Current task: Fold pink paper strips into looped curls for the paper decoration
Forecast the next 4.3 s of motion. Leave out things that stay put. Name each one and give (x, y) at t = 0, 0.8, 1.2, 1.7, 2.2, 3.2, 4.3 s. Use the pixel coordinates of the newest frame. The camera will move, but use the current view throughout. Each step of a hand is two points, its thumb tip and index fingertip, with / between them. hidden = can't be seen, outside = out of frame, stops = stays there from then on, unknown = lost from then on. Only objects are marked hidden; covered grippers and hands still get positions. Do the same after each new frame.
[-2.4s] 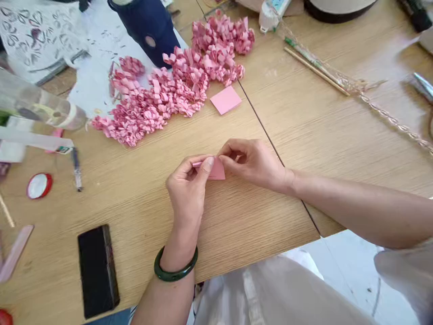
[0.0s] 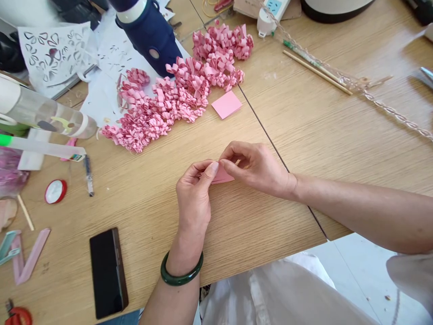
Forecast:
small pink slitted paper: (220, 173) (215, 175) (215, 179) (212, 180) (212, 175) (219, 173) (217, 175)
left hand: (218, 162)/(215, 164) (219, 162)/(212, 164) (220, 163)/(211, 167) (219, 166)/(210, 168) (226, 168)/(216, 157) (214, 163)/(215, 160) (218, 163)/(213, 166)

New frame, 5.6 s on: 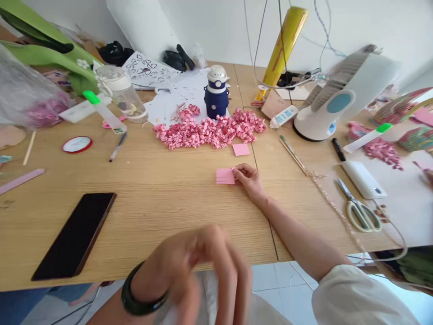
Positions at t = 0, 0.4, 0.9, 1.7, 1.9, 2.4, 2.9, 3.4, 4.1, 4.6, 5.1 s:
small pink slitted paper: (225, 176) (232, 160) (219, 178) (220, 179) (220, 180) stops
left hand: (230, 211)/(228, 213) (228, 179)/(221, 178) (224, 168)/(223, 170) (225, 175)/(225, 171) (226, 173)/(226, 170) (224, 172)/(226, 172) (221, 173)/(224, 174) (222, 173)/(226, 173) (225, 174)/(226, 175) stops
right hand: (233, 169)/(235, 172) (239, 162)/(240, 166) (225, 172)/(226, 174) (225, 172)/(228, 175) (225, 172)/(228, 175) (224, 174)/(227, 177) (223, 177)/(226, 180) (225, 175)/(227, 178) stops

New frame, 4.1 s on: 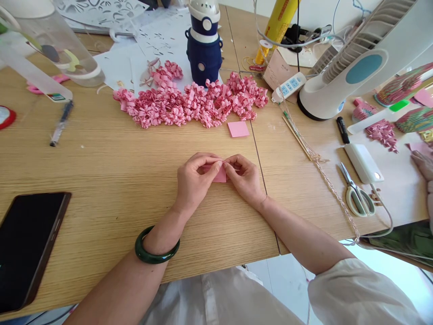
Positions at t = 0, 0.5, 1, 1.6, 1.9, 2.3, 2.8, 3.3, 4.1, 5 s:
small pink slitted paper: (217, 172) (217, 173) (216, 173) (211, 173) (213, 174) (219, 163) (221, 172) stops
left hand: (220, 162)/(222, 163) (220, 161)/(222, 162) (221, 163)/(222, 164) (222, 162)/(217, 164) (219, 156)/(217, 155) (214, 153)/(212, 156) (221, 160)/(221, 163) (221, 161)/(220, 160) stops
right hand: (222, 163)/(224, 167) (223, 163)/(224, 168) (223, 163)/(224, 169) (221, 168)/(218, 169) (218, 164)/(222, 168) (229, 154)/(227, 159) (222, 160)/(224, 163) (222, 159)/(224, 163) (224, 160)/(225, 162) (221, 163)/(222, 166)

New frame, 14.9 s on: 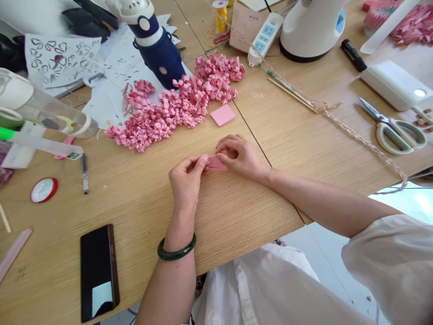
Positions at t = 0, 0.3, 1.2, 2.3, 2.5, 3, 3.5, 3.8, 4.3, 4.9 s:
left hand: (207, 155)/(207, 156) (209, 157)/(209, 157) (213, 158)/(212, 158) (212, 158)/(213, 158) (213, 158)/(213, 159) stops

